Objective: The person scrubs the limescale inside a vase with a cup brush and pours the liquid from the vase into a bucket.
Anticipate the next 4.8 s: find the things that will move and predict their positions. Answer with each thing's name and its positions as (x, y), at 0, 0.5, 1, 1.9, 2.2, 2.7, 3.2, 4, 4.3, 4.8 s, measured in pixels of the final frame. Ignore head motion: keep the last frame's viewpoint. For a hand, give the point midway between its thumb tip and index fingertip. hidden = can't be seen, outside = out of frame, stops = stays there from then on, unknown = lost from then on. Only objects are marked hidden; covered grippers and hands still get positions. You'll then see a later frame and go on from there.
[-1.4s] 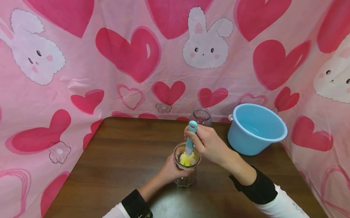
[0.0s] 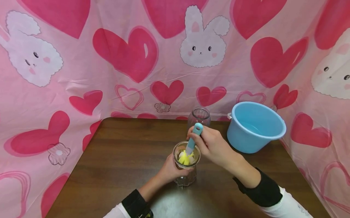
cup brush with blue handle and yellow sponge head: (189, 150) (187, 152) (188, 148) (187, 149) (185, 155) (188, 151) (186, 157) (190, 152) (185, 158) (191, 152)
right hand: (186, 138) (183, 137) (187, 132) (183, 137) (182, 141) (191, 132) (183, 143) (184, 147) (178, 157) (194, 138)

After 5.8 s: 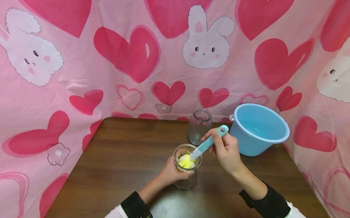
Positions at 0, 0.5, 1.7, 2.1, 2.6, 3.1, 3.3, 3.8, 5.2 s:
cup brush with blue handle and yellow sponge head: (196, 154) (189, 158) (190, 153) (191, 149) (187, 156) (187, 160) (187, 158) (189, 153) (188, 158)
right hand: (205, 137) (192, 144) (189, 137) (191, 130) (184, 140) (182, 146) (181, 145) (178, 141) (179, 149)

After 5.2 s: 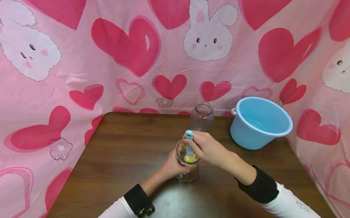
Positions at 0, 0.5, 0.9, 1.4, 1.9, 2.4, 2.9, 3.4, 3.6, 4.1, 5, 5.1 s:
cup brush with blue handle and yellow sponge head: (190, 153) (192, 147) (191, 150) (190, 151) (197, 143) (193, 147) (191, 150) (194, 145) (188, 152) (192, 147) (194, 145) (193, 148)
right hand: (181, 144) (187, 139) (184, 143) (186, 145) (203, 129) (197, 130) (193, 134) (198, 128) (189, 136) (192, 131) (194, 125) (191, 129)

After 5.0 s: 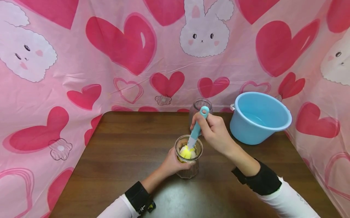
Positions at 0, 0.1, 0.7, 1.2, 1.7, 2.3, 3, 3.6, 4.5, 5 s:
cup brush with blue handle and yellow sponge head: (191, 142) (191, 146) (190, 148) (190, 144) (187, 151) (187, 147) (185, 150) (186, 149) (189, 143) (188, 145)
right hand: (191, 123) (189, 126) (186, 131) (187, 127) (181, 136) (176, 136) (174, 145) (177, 145) (183, 139) (185, 136)

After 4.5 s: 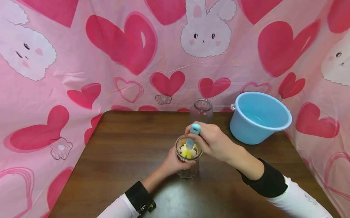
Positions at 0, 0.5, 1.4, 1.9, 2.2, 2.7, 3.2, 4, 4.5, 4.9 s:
right hand: (184, 139) (187, 136) (192, 126) (187, 132) (186, 132) (189, 129) (186, 137) (190, 129) (188, 133) (185, 136)

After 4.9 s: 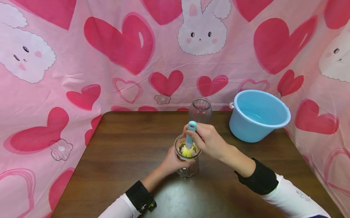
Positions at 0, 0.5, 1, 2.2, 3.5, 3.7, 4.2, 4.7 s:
cup brush with blue handle and yellow sponge head: (189, 144) (189, 144) (203, 132) (255, 169) (254, 186) (255, 186) (257, 189) (257, 189)
left hand: (189, 151) (189, 150) (189, 152) (190, 152) (189, 153) (190, 153) (171, 149) (157, 151)
right hand: (183, 135) (182, 133) (213, 108) (239, 144) (233, 163) (230, 158) (196, 155) (182, 154)

